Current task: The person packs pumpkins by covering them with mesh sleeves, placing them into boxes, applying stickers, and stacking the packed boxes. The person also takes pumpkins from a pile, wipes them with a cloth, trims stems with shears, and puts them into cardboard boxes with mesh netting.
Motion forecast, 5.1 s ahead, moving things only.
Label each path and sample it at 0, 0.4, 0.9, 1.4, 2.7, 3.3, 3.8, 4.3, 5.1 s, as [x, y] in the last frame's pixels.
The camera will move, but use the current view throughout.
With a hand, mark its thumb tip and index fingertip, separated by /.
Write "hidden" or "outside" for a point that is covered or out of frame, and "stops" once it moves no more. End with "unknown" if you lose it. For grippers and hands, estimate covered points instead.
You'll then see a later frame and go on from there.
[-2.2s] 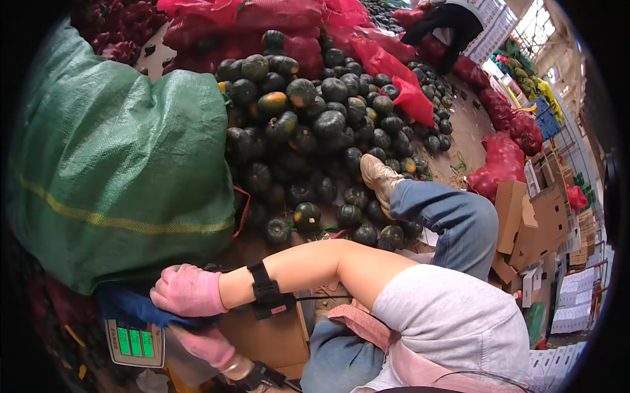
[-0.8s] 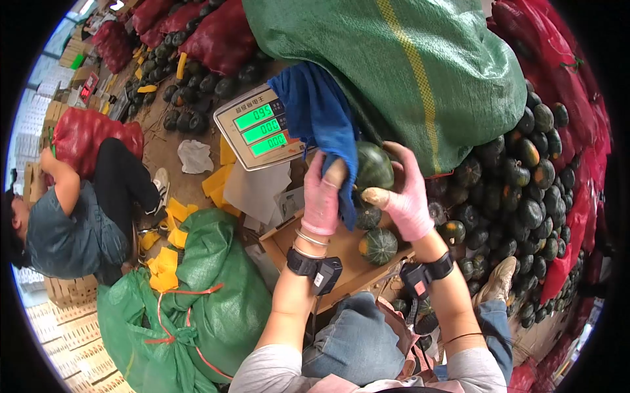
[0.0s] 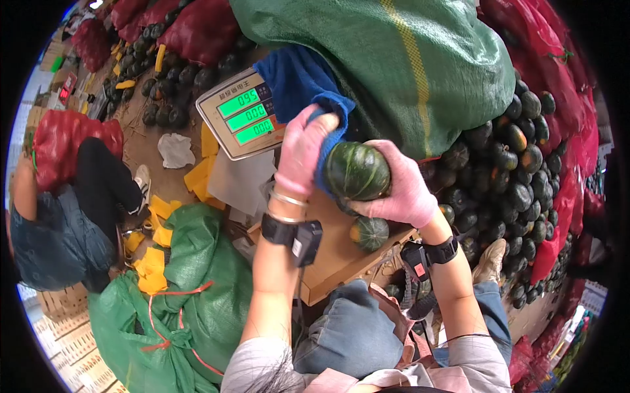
blue cloth: [303, 90] [315, 107] [299, 99] [298, 110] stops
dark green pumpkin: [356, 172] [349, 170] [282, 163] [321, 172] [316, 213] stops
small green pumpkin: hidden hidden [474, 249] [474, 249] [454, 249] [447, 214] [447, 214] hidden hidden
striped green pumpkin: hidden hidden hidden hidden hidden [428, 167] [431, 201] [344, 252] [344, 241]
left hand: [333, 121]/[339, 107] [333, 164]/[330, 140] [268, 149]/[294, 128] [279, 133]/[274, 129] [367, 256]/[368, 233] [345, 236]/[340, 212] [377, 248]/[375, 217] [345, 257]/[348, 236] [327, 251]/[314, 237]
right hand: [355, 200]/[364, 145] [345, 197]/[358, 145] [317, 194]/[343, 142] [340, 201]/[358, 169] [450, 249]/[454, 240] [411, 179]/[427, 157] [451, 215]/[435, 190] [383, 241]/[386, 238] [442, 223]/[451, 215]

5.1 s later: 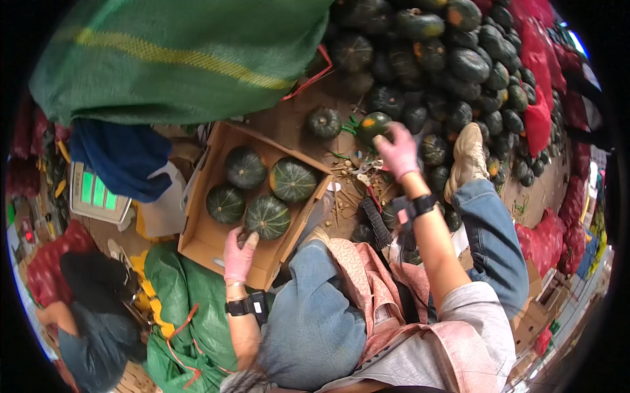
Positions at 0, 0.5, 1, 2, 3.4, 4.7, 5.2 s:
striped green pumpkin: hidden [376, 95] [359, 174] [253, 260] [249, 250] stops
left hand: [257, 235]/[243, 225] [255, 243]/[239, 231] [265, 247]/[253, 216] [256, 271]/[246, 244] [215, 240]/[198, 235] [237, 262]/[221, 252] [259, 261]/[247, 247]
right hand: [376, 139]/[385, 124] [375, 108]/[378, 77] [385, 175]/[357, 141] [434, 116]/[440, 104] outside [430, 97]/[407, 81] [413, 140]/[422, 120]

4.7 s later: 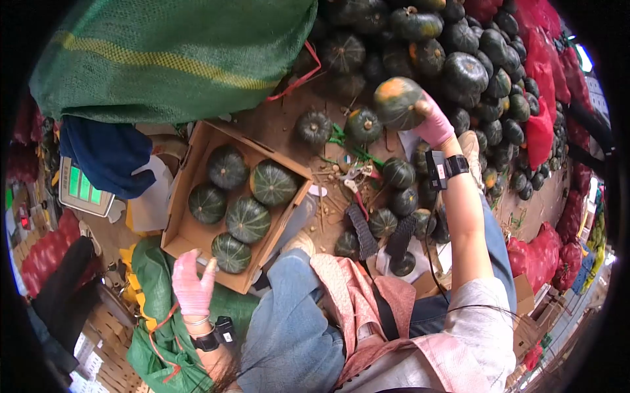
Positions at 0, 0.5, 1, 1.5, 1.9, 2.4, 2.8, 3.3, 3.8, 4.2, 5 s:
green pumpkin with orange spot: [363, 126] [363, 126] [349, 132] [246, 218] [206, 216] [206, 216] [211, 208] [216, 218] [313, 227] [237, 213] [192, 221]
red-handled shears: [354, 184] [354, 184] [354, 184] [354, 184] [357, 183] [366, 200] [338, 224] [277, 222] [392, 205] [379, 166] [328, 202]
left hand: [213, 264]/[198, 252] [235, 264]/[223, 249] [244, 260]/[232, 237] [249, 230]/[234, 197] [219, 243]/[160, 226] [259, 253]/[240, 221] [225, 212]/[209, 184] [185, 219]/[216, 175] [302, 185]/[325, 191] [259, 246]/[231, 184] [187, 246]/[174, 240]
right hand: [421, 101]/[398, 84] [404, 147]/[415, 126] [348, 160]/[343, 116] [349, 185]/[356, 164] [354, 203]/[374, 170] [368, 212]/[382, 196] [344, 239]/[344, 206] [299, 246]/[305, 200] [406, 207]/[404, 177] [400, 180]/[412, 161] [306, 188]/[305, 180]

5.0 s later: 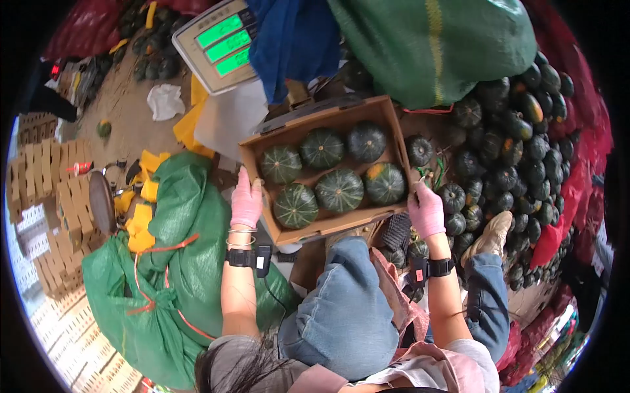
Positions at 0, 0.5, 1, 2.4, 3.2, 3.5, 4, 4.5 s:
red-handled shears: [441, 207] [421, 211] hidden hidden hidden hidden hidden hidden
green woven sack with yellow stripe: [433, 49] [420, 13] outside [424, 90] stops
yellow mesh sleeve: hidden hidden hidden [456, 138] [491, 195] [476, 204] [543, 326] outside
yellow mesh sleeve: hidden hidden hidden hidden [467, 200] [428, 202] stops
left hand: [259, 183]/[243, 169] [312, 174]/[292, 139] [388, 107]/[371, 60] [343, 125]/[326, 92] [457, 224]/[473, 192] [464, 230]/[462, 212] [536, 345]/[535, 323] outside
right hand: [413, 191]/[413, 184] [439, 87]/[433, 78] [408, 88]/[404, 56] [483, 113]/[492, 99] [494, 218]/[495, 223] [470, 224]/[467, 214] [543, 317]/[561, 308] outside

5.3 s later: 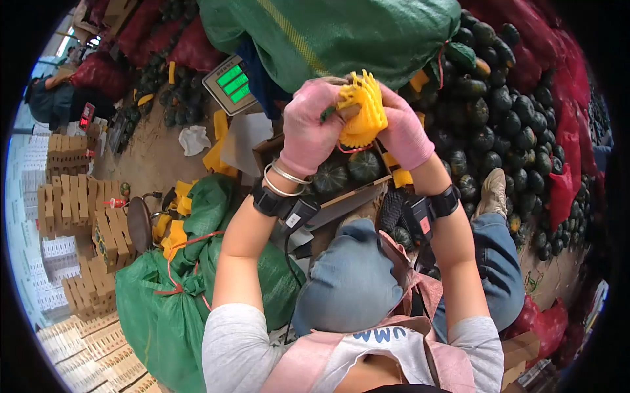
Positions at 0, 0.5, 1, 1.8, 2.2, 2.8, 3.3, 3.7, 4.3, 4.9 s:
dark green pumpkin: [313, 148] [313, 148] [313, 148] [313, 148] [313, 148] [313, 148] [313, 148] [313, 148] [307, 142] [329, 166]
striped green pumpkin: [363, 165] [363, 165] [363, 165] [319, 183] [306, 188] [292, 185] [288, 182] [290, 184] [343, 173] [312, 145]
yellow mesh sleeve: [361, 110] [327, 198] [331, 207] [324, 186] [309, 190] [295, 191] [292, 187] [293, 188] [347, 175] [308, 146]
left hand: [347, 109]/[348, 95] [320, 200]/[326, 189] [312, 192]/[329, 194] [311, 173]/[307, 171] [293, 187]/[288, 182] [270, 182]/[266, 179] [296, 202]/[281, 179] [295, 212]/[274, 179] [312, 147]/[301, 136] [314, 187]/[306, 182]
right hand: [366, 110]/[352, 82] [333, 193]/[335, 186] [349, 209]/[335, 211] [331, 176]/[330, 171] [320, 176]/[320, 169] [306, 166]/[310, 166] [312, 200]/[302, 170] [316, 194]/[303, 168] [351, 175]/[349, 151] [311, 168]/[306, 133]

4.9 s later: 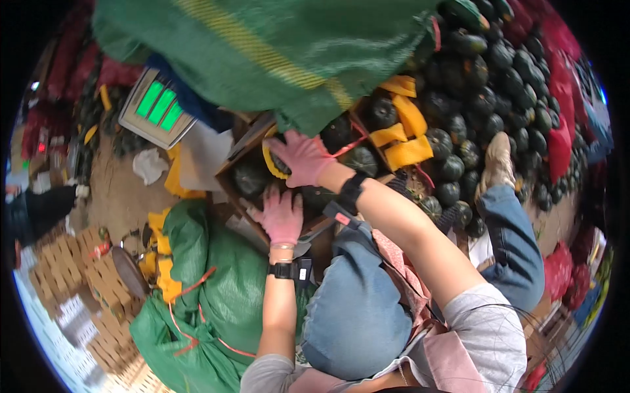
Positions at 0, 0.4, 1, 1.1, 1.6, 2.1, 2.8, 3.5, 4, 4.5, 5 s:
dark green pumpkin: [317, 195] [317, 195] [317, 195] [317, 195] [317, 195] [317, 195] [317, 195] [282, 162] [278, 164] [280, 164] [309, 199]
yellow mesh sleeve: [279, 154] [296, 153] stops
yellow mesh sleeve: [408, 152] [407, 153] [385, 180] [385, 188] [368, 195] [371, 215] [324, 200] [292, 157] [295, 155] [294, 157] [322, 195]
left hand: [297, 197]/[286, 190] [304, 200]/[293, 186] [400, 226]/[386, 198] [396, 221]/[380, 199] [336, 198]/[347, 187] [356, 226]/[352, 216] [304, 191]/[298, 185] [257, 149]/[257, 148] [257, 158]/[246, 155] [297, 185]/[265, 148] [316, 221]/[292, 173]
right hand: [289, 182]/[271, 138] [405, 175]/[402, 168] [393, 209]/[391, 201] [388, 216]/[384, 195] [391, 197]/[381, 184] [362, 212]/[357, 199] [326, 183]/[328, 176] [301, 134]/[302, 124] [313, 147]/[310, 132] [316, 162]/[293, 135] [340, 178]/[336, 154]

